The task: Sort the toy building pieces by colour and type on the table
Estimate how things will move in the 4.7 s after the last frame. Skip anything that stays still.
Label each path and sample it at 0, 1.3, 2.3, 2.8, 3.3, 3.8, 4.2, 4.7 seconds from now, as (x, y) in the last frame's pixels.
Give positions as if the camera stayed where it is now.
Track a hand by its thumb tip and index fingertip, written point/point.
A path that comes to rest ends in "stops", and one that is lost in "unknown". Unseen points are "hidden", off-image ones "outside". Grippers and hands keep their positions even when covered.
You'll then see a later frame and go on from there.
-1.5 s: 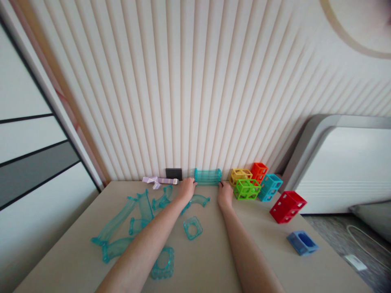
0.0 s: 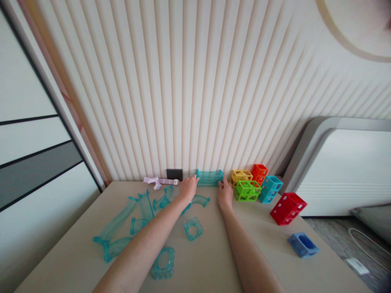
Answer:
curved teal track piece: (199, 199) (199, 199) (199, 199) (200, 201) (206, 197) (212, 195) (212, 194) (212, 191)
curved teal track piece: hidden hidden hidden (146, 239) (146, 239) (146, 239) (180, 220) (190, 209)
left hand: (198, 179)/(196, 180) (197, 186)/(197, 185) (174, 202)/(180, 198) (119, 210)/(125, 206) (137, 219)/(142, 213) (139, 220)/(145, 213) (181, 207)/(187, 200) (187, 205)/(186, 200)
right hand: (221, 182)/(222, 175) (222, 187)/(220, 186) (219, 197)/(218, 186) (205, 207)/(204, 200) (211, 202)/(210, 196) (216, 199)/(215, 193) (217, 199)/(216, 192) (219, 198)/(217, 191)

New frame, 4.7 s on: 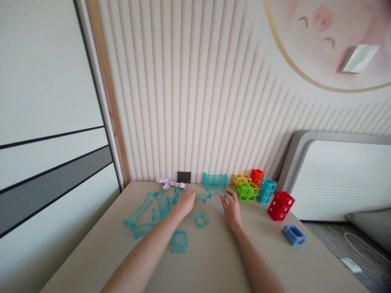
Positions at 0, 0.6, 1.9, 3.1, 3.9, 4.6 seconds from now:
curved teal track piece: (217, 190) (207, 190) (186, 205) (186, 201) (186, 201) (205, 188)
curved teal track piece: (202, 196) (187, 201) (171, 207) (173, 204) (173, 202) (198, 191)
left hand: (195, 202)/(194, 198) (183, 205)/(182, 197) (180, 212)/(173, 200) (177, 209)/(172, 198) (177, 209)/(172, 198) (173, 208)/(171, 196)
right hand: (222, 195)/(221, 191) (213, 199)/(212, 194) (190, 214)/(190, 211) (191, 210)/(200, 194) (189, 209)/(196, 199) (208, 198)/(213, 192)

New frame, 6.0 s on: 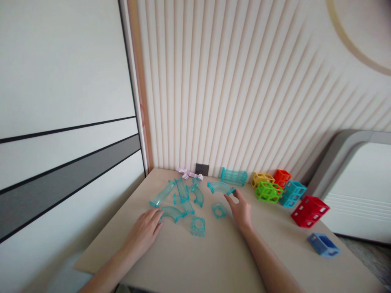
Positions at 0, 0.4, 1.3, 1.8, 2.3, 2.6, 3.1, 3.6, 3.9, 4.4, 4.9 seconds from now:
curved teal track piece: (221, 186) (223, 187) (222, 187) (222, 186) (220, 184) (212, 188) (210, 189) stops
curved teal track piece: (221, 188) (223, 188) (222, 189) (222, 187) (220, 186) (212, 190) (210, 191) stops
curved teal track piece: (186, 205) (186, 205) (187, 201) (192, 193) (208, 193) stops
left hand: (159, 221)/(163, 213) (173, 203)/(176, 194) (176, 199)/(180, 192) (184, 195)/(185, 188) (202, 195)/(198, 182) (202, 196)/(197, 183) (201, 196)/(196, 187) stops
right hand: (226, 194)/(230, 190) (227, 194)/(231, 190) (226, 193)/(231, 189) (227, 193)/(231, 190) (224, 192)/(227, 189) (216, 196)/(219, 191) (214, 197)/(219, 192) stops

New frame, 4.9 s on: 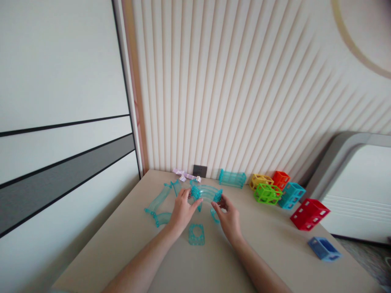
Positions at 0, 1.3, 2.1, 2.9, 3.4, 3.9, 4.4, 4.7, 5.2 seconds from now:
curved teal track piece: (208, 191) (208, 191) (208, 191) (210, 191) (223, 185) (232, 184) (231, 187) stops
curved teal track piece: (207, 194) (207, 193) (208, 193) (210, 193) (223, 187) (232, 186) (231, 188) stops
curved teal track piece: (206, 196) (207, 196) (207, 196) (209, 196) (223, 189) (231, 188) (231, 191) stops
left hand: (200, 197)/(194, 192) (200, 197)/(194, 189) (198, 195)/(194, 189) (200, 198)/(195, 189) (214, 192)/(211, 184) (224, 191)/(220, 186) (224, 193)/(221, 188) (224, 193)/(220, 187) (225, 189)/(221, 187)
right hand: (213, 201)/(218, 194) (213, 201)/(217, 193) (213, 202)/(217, 194) (215, 201)/(218, 192) (228, 195)/(232, 188) (235, 193)/(238, 188) (236, 195)/(237, 191) (235, 194)/(238, 190) (237, 192)/(240, 188)

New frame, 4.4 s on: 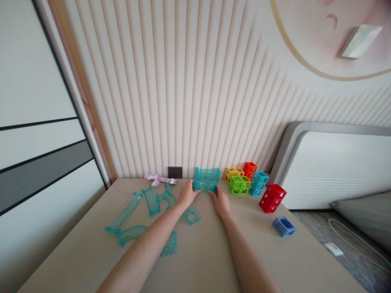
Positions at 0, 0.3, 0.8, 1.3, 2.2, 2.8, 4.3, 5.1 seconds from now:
curved teal track piece: (133, 233) (133, 233) (133, 233) (133, 233) (133, 233) (133, 233) (133, 233) (151, 211)
curved teal track piece: (169, 198) (169, 198) (169, 198) (169, 198) (169, 198) (169, 198) (169, 198) (172, 207)
right hand: (211, 191)/(213, 187) (210, 191)/(213, 186) (211, 189)/(215, 183) (210, 193)/(213, 187) (214, 191)/(216, 189) (216, 192)/(218, 190) (190, 207)/(186, 203) (173, 226)/(170, 219)

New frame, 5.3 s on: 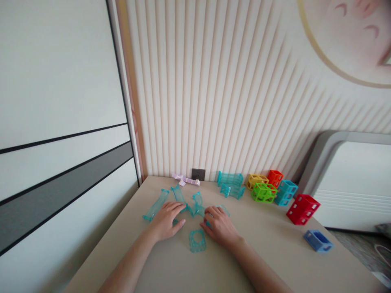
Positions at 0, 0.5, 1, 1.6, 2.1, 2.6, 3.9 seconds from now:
curved teal track piece: (184, 208) hidden hidden (183, 209) (182, 208) (182, 211) (193, 208)
curved teal track piece: (199, 205) (199, 204) (198, 205) (194, 205) (192, 205) (190, 204) (194, 205)
left hand: (183, 220)/(187, 207) (186, 225)/(195, 212) (184, 223)/(190, 209) (183, 214)/(187, 199) (185, 211)/(185, 197) (180, 206)/(180, 195) (185, 207)/(185, 196)
right hand: (202, 223)/(204, 222) (206, 221)/(198, 209) (202, 226)/(199, 216) (204, 221)/(200, 217) (203, 222)/(200, 219) (206, 221)/(200, 207) (202, 219)/(198, 209)

